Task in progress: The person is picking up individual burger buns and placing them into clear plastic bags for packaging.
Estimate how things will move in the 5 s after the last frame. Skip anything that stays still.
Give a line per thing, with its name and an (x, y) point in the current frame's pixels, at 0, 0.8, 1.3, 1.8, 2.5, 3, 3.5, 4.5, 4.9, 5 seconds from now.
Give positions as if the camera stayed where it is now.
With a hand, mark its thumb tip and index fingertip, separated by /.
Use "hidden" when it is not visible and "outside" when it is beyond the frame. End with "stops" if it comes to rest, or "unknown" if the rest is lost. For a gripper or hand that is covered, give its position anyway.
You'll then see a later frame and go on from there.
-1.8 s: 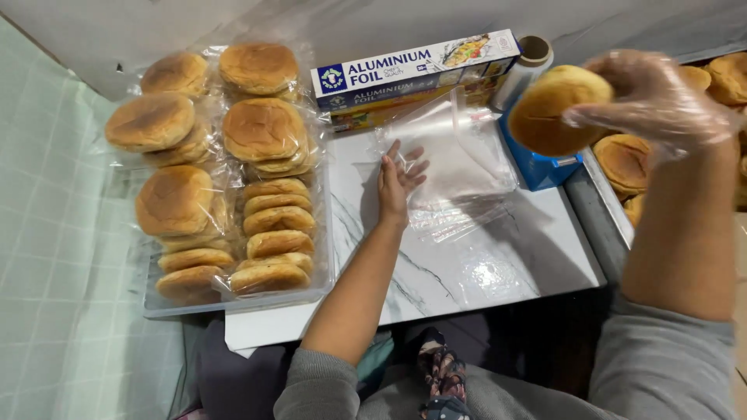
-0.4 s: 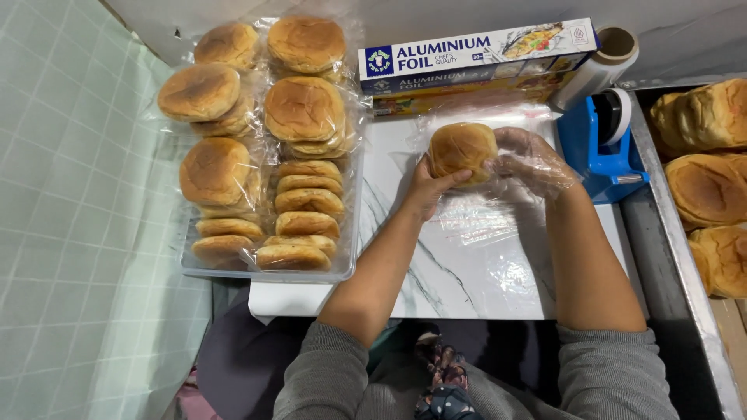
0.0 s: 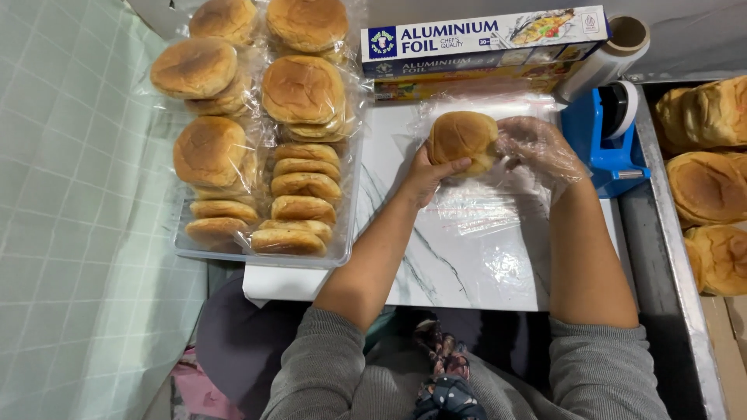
golden burger bun: (463, 142) (434, 131) (452, 132) (477, 166) (483, 155) (477, 191) (477, 193) (485, 152) (431, 172) (424, 165)
clear plastic bag: (472, 142) (451, 123) (469, 116) (477, 162) (483, 154) (480, 194) (478, 193) (484, 144) (430, 165) (424, 158)
left hand: (468, 165)/(450, 137) (445, 139)/(428, 126) (442, 148)/(447, 127) (465, 143)/(465, 131) (457, 156)/(457, 154) (451, 204)/(450, 213) (444, 204)/(444, 215) (472, 206)/(422, 133) (436, 160)/(429, 162) (430, 155)/(425, 157)
right hand: (496, 149)/(495, 129) (518, 128)/(525, 122) (487, 126)/(490, 119) (498, 145)/(505, 134) (519, 148)/(518, 140) (520, 205)/(522, 201) (525, 201)/(538, 193) (491, 158)/(492, 140) (460, 191)/(457, 171) (465, 185)/(463, 172)

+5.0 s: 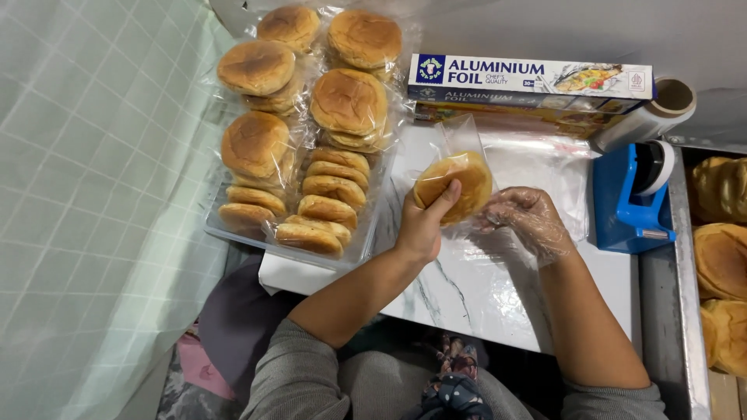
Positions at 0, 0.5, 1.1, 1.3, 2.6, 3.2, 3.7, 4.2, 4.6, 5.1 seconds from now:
golden burger bun: (453, 188) (443, 184) (412, 156) (327, 76) (244, 140) stops
clear plastic bag: (454, 181) (444, 178) (414, 152) (329, 74) (253, 141) stops
left hand: (461, 180)/(455, 180) (436, 164)/(442, 168) (392, 137)/(403, 136) (313, 71)/(315, 61) (253, 147)/(175, 160) (309, 320)/(319, 315) (387, 318)/(390, 308) (406, 319)/(412, 308) (405, 326)/(414, 314) (426, 331)/(437, 319)
right hand: (489, 213)/(489, 201) (494, 212)/(503, 190) (511, 196)/(523, 203) (510, 189)/(535, 195) (480, 191)/(493, 201) (484, 189)/(493, 198) (482, 188)/(493, 197) (482, 186)/(493, 193) (485, 185)/(494, 191) (502, 175)/(508, 181)

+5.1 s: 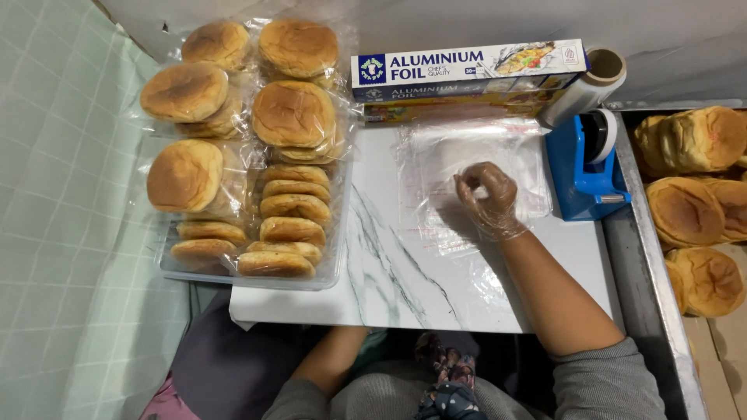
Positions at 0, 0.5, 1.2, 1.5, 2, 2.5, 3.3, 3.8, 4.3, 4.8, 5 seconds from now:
clear plastic bag: (474, 173) (474, 173) (474, 173) (474, 173) (481, 176) (468, 169) (464, 170) (457, 165) (459, 160) (467, 160) (465, 159)
left hand: (413, 339)/(423, 323) (437, 372)/(460, 358) (469, 208)/(480, 187) (464, 199)/(475, 185) (444, 173)/(447, 174) (447, 173)/(445, 169) (453, 183)/(450, 169) (433, 173)/(439, 168) (452, 185)/(460, 171) (459, 197)/(471, 183) (465, 207)/(479, 193)
right hand: (457, 174)/(464, 179) (527, 145)/(523, 146) (525, 145)/(523, 153) (539, 145)/(526, 159) (527, 140)/(527, 139) (455, 175)/(485, 135) (453, 176)/(494, 135) (461, 167)/(471, 163) (454, 173)/(454, 154) (475, 175)/(457, 146) (484, 174)/(473, 130)

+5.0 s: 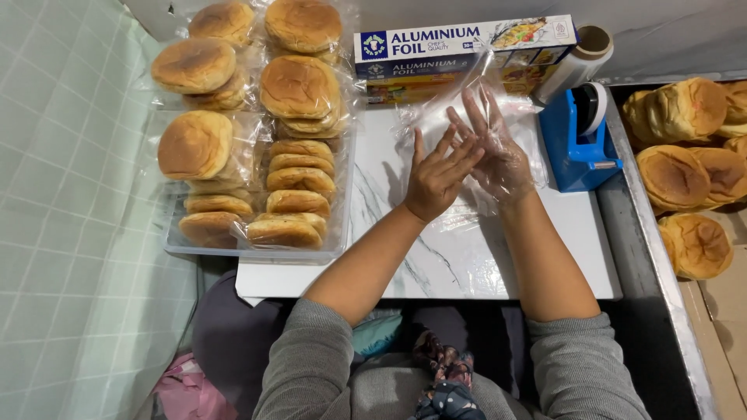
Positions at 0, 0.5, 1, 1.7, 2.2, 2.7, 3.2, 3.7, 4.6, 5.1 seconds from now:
wrinkled golden burger bun: (697, 246) (697, 246) (697, 246) (697, 246) (697, 246) (697, 246) (699, 250) outside (466, 134) (460, 155)
clear plastic bag: (469, 123) (467, 127) (483, 132) (466, 169) (470, 166) (471, 157) (465, 157) (470, 153) (464, 138) (462, 153)
left hand: (470, 166)/(484, 150) (482, 178)/(504, 166) (482, 185)/(460, 138) (422, 144)/(436, 134) (410, 143)/(432, 142) (420, 145)/(433, 138) (417, 144)/(429, 140) (416, 144)/(426, 135) (435, 146)/(423, 124) (458, 159)/(433, 125)
right hand: (489, 131)/(477, 91) (500, 124)/(475, 94) (527, 120)/(503, 78) (451, 163)/(437, 124) (558, 177)/(529, 157) (713, 245)/(746, 226) (690, 245)/(713, 246) outside (472, 128)/(474, 113) (478, 149)/(477, 132)

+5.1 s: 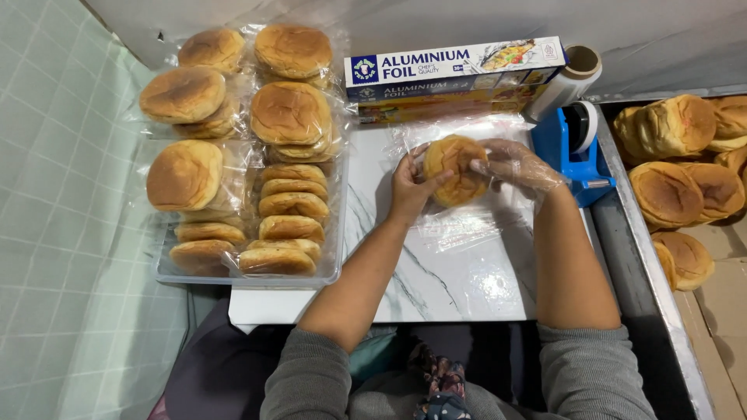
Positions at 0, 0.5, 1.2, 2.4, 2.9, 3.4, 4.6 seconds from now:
wrinkled golden burger bun: (455, 170) (447, 164) (417, 151) (455, 189) (452, 189) (453, 188) (451, 160)
clear plastic bag: (458, 168) (455, 162) (434, 139) (455, 181) (455, 181) (457, 180) (452, 158)
left hand: (454, 174)/(428, 141) (457, 185)/(438, 155) (427, 158)/(410, 147) (438, 162)/(436, 147) (419, 149)/(438, 148) (412, 150)/(438, 151) (425, 152)/(427, 160)
right hand: (473, 164)/(472, 147) (470, 169)/(468, 142) (505, 140)/(492, 134) (471, 165)/(469, 140) (479, 148)/(479, 145) (490, 152)/(492, 146) (484, 140)/(490, 148)

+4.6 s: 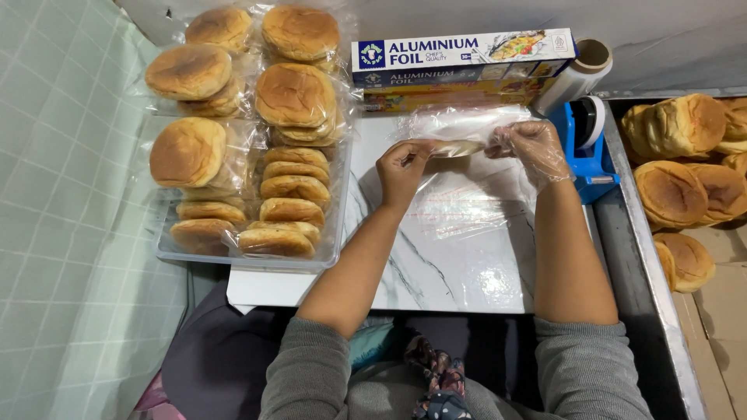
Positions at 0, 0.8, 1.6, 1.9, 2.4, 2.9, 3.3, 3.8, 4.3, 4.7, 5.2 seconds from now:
wrinkled golden burger bun: (454, 149) (456, 153) (455, 132) (465, 135) (437, 157) (429, 156) (418, 138) outside (207, 4) (218, 15) (213, 22)
clear plastic bag: (456, 149) (458, 154) (454, 133) (465, 129) (439, 151) (431, 155) (421, 140) outside (215, 6) (225, 19) (223, 25)
left hand: (429, 141)/(430, 150) (428, 164)/(424, 172) (425, 147)/(424, 137) (450, 165)/(422, 121) (423, 144)/(431, 144) (412, 139)/(421, 141) (391, 128)/(403, 122) outside outside (159, 3)/(159, 40) outside
right hand: (489, 132)/(495, 140) (488, 134)/(496, 127) (471, 142)/(473, 127) (474, 141)/(478, 128) (452, 162)/(453, 159) (489, 125)/(489, 131) (489, 127)/(489, 134) stops

